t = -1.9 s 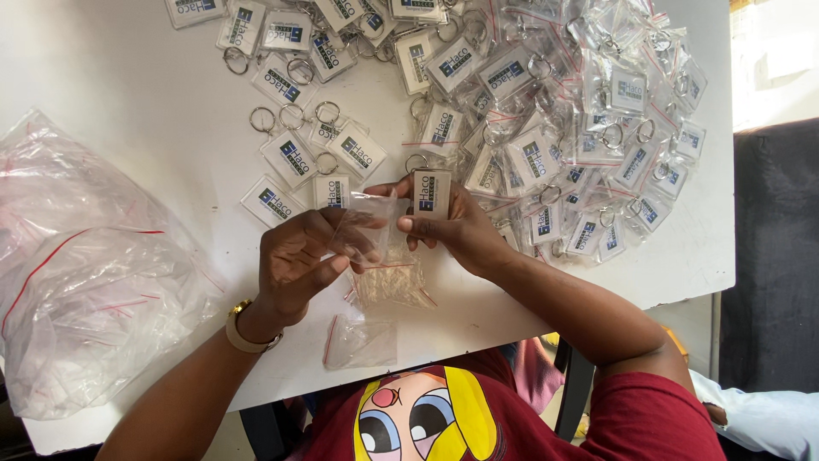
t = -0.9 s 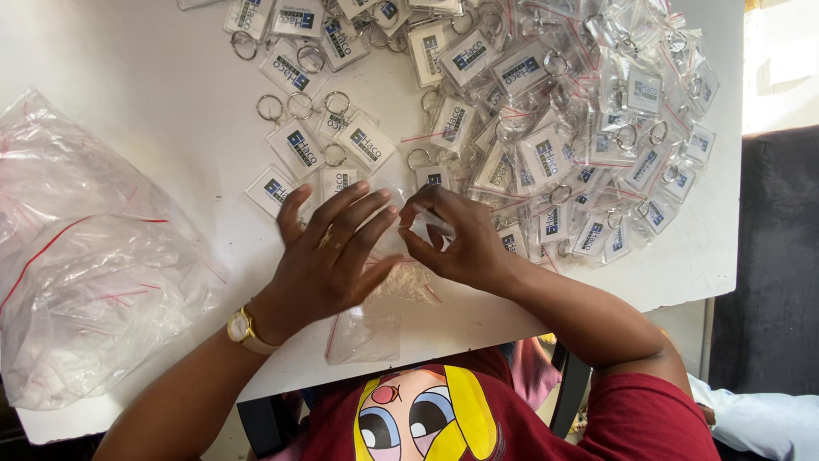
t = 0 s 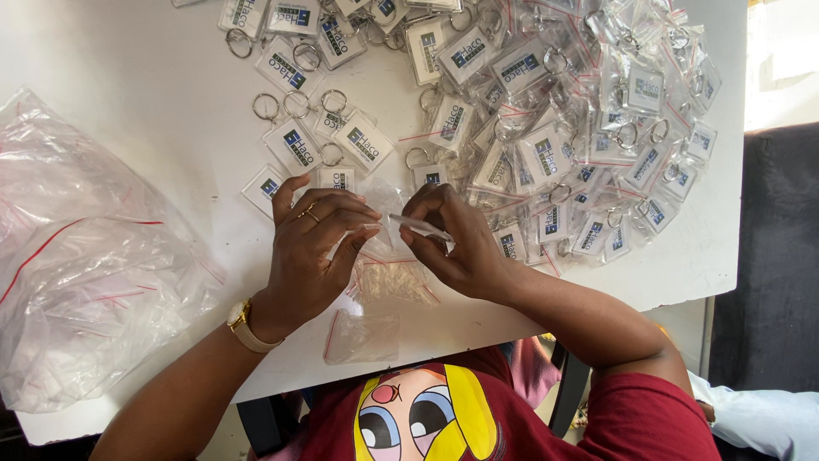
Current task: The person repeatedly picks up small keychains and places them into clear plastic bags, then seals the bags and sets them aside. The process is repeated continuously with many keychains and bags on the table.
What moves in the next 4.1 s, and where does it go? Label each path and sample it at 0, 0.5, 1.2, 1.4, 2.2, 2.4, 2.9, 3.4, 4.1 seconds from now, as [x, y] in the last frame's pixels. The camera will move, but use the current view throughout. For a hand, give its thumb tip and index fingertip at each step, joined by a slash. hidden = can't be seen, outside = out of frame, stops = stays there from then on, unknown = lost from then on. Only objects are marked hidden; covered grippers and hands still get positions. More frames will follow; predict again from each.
acrylic logo keychain: [420, 227] [411, 230] [400, 235] [397, 236] [392, 226] [391, 227] [390, 241] [390, 237] [385, 234]
small clear zip bag: [381, 220] [380, 220] [383, 226] [383, 226] [387, 223] [389, 225] [389, 236] stops
left hand: [379, 226]/[377, 231] [375, 223]/[376, 226] [387, 236]/[384, 232] [384, 238]/[381, 236] [369, 235]/[367, 230] [380, 234]/[377, 229] [384, 246]/[389, 245] [380, 236]/[388, 240] [365, 225]/[369, 232]
right hand: [406, 231]/[414, 221] [402, 229]/[409, 225] [395, 235]/[395, 230] [393, 240]/[394, 234] [406, 231]/[417, 215] [402, 228]/[407, 223] [395, 245]/[393, 244] [407, 238]/[410, 239] [408, 233]/[413, 238]

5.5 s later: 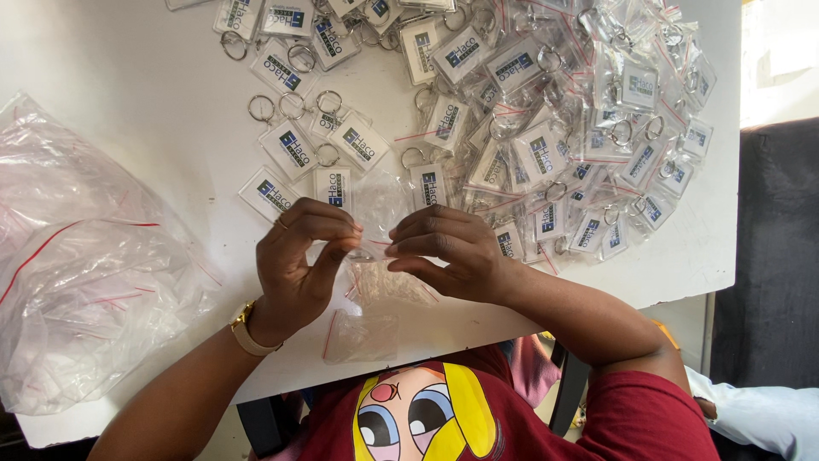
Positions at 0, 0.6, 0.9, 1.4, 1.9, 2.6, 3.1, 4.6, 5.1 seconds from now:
acrylic logo keychain: [371, 247] [395, 253] [388, 221] [433, 170] [433, 184] [413, 201] [409, 202] [397, 213] [386, 192]
small clear zip bag: [374, 245] [395, 253] [382, 216] [433, 163] [429, 173] [408, 196] [405, 196] [392, 211] [389, 182]
small clear zip bag: hidden hidden hidden [383, 208] [375, 213] [336, 213] [318, 203] [329, 215] [296, 208]
left hand: [350, 235]/[356, 241] [390, 263]/[387, 240] [364, 223]/[366, 221] [386, 245]/[383, 225] [385, 242]/[380, 237] [304, 218]/[314, 227] [311, 219]/[310, 212] [331, 222]/[334, 225] [322, 213]/[288, 238]
right hand: [389, 266]/[390, 255] [418, 229]/[416, 234] [410, 214]/[413, 215] [461, 163]/[449, 163] [453, 171]/[451, 163] [426, 202]/[429, 197] [417, 203]/[421, 198] [412, 216]/[412, 214] [434, 178]/[438, 155]

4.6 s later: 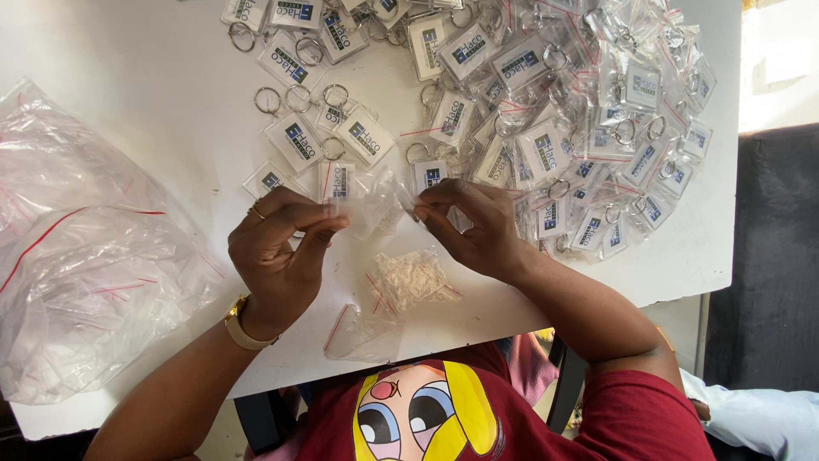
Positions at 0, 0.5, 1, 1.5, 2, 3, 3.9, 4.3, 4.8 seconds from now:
acrylic logo keychain: [403, 205] [392, 184] [393, 188] [449, 119] [450, 143] stops
small clear zip bag: [398, 202] [395, 174] [397, 181] [449, 119] [447, 135] stops
acrylic logo keychain: [337, 182] [337, 182] [337, 182] [337, 182] [337, 182] [344, 192] [401, 229] [410, 228] [407, 264]
small clear zip bag: [335, 205] [303, 197] [281, 158] [286, 172] [290, 142] [337, 175] [315, 160] [304, 148] [299, 162]
small clear zip bag: hidden [360, 198] [360, 198] [360, 198] [391, 213] hidden hidden hidden hidden
left hand: [337, 212]/[341, 215] [329, 202]/[294, 227] [266, 175]/[274, 183] [280, 178]/[282, 192] [270, 169]/[278, 177] [321, 178]/[322, 188] [313, 189]/[310, 187] [305, 182]/[276, 171] [329, 196]/[321, 216]
right hand: [417, 208]/[417, 206] [440, 171]/[444, 148] [386, 224]/[370, 207] [431, 177]/[426, 179] [384, 242]/[385, 230] [381, 265]/[357, 224] [410, 252]/[371, 251] [420, 243]/[387, 240] [409, 251]/[412, 246]

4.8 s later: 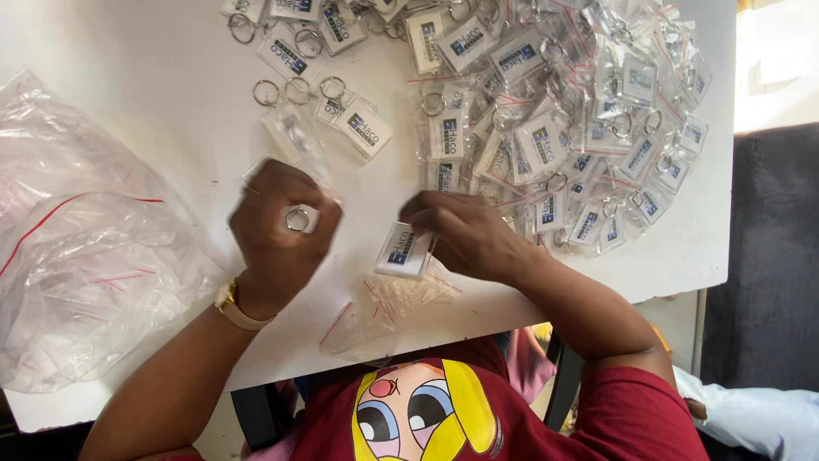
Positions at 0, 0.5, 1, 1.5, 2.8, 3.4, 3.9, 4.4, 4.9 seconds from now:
acrylic logo keychain: [404, 248] [397, 219] [387, 232] [390, 219] [391, 197] [373, 195] [379, 210] [387, 220] [406, 223]
small clear zip bag: [297, 147] [334, 190] [359, 189] [331, 184] [357, 171] [346, 178] [374, 198] [385, 209] [407, 218]
left hand: [326, 182]/[319, 202] [353, 209]/[354, 225] [354, 212]/[368, 204] [359, 211]/[369, 201] [369, 209]/[371, 205] [370, 206]/[369, 207] [373, 214]/[371, 220] [385, 234]/[386, 236] [374, 231]/[375, 214]
right hand: [406, 239]/[409, 234] [406, 227]/[406, 219] [397, 236]/[397, 232] [394, 237]/[393, 231] [408, 214]/[409, 205] [397, 226]/[390, 218] [395, 225]/[397, 211] [391, 239]/[392, 233] [411, 220]/[413, 218]

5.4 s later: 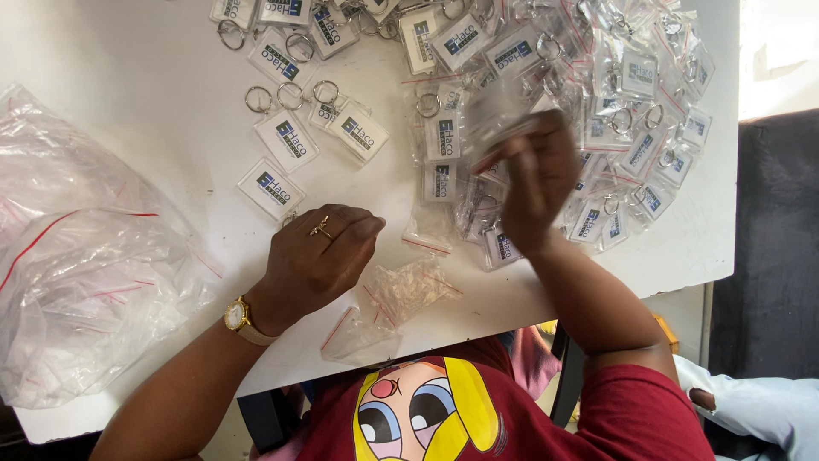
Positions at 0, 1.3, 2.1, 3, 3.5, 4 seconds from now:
small clear zip bag: [429, 230] hidden [382, 221] [365, 228] [317, 243] [285, 241]
left hand: [373, 226]/[378, 226] [328, 175]/[307, 161] [242, 173]/[216, 119] [343, 214]/[339, 209] [286, 213]/[271, 212] [296, 233]/[287, 253]
right hand: [517, 142]/[503, 145] [382, 296]/[391, 260] [421, 221]/[411, 222] [413, 244]/[408, 245] [297, 235]/[298, 232] [290, 222]/[288, 219]

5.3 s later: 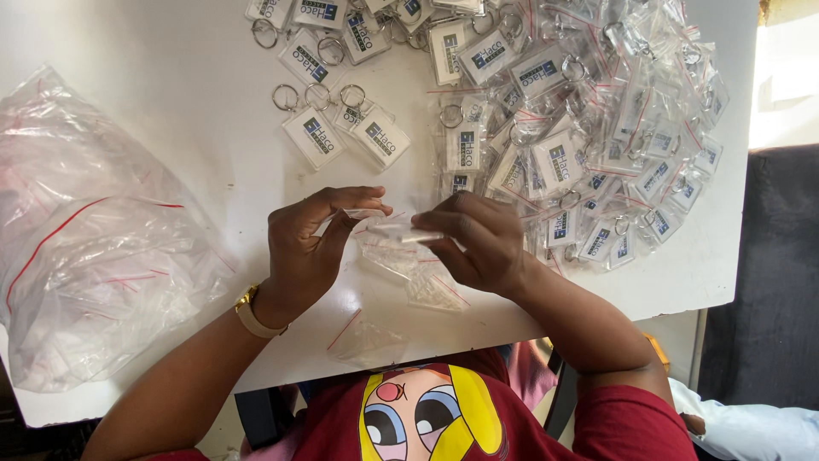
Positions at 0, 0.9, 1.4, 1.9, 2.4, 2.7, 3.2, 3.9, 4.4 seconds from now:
acrylic logo keychain: [407, 232] [401, 221] [395, 228] [384, 217] [375, 223] [377, 223] [391, 223] [393, 227] [386, 229]
small clear zip bag: [371, 215] [385, 221] [388, 224] [374, 220] [367, 226] [369, 226] [384, 223] [386, 228] [379, 228]
left hand: [362, 205]/[376, 210] [379, 218]/[387, 213] [395, 232]/[398, 227] [378, 220]/[385, 211] [377, 216]/[385, 214] [377, 220]/[387, 216] [374, 219]/[399, 207] [386, 235]/[380, 185] [385, 233]/[392, 189]
right hand: [423, 238]/[413, 222] [424, 221]/[415, 214] [418, 227]/[411, 217] [426, 213]/[425, 189] [411, 233]/[411, 219] [411, 216]/[417, 200] [411, 217]/[421, 209] [420, 219]/[427, 206] [423, 220]/[427, 215]

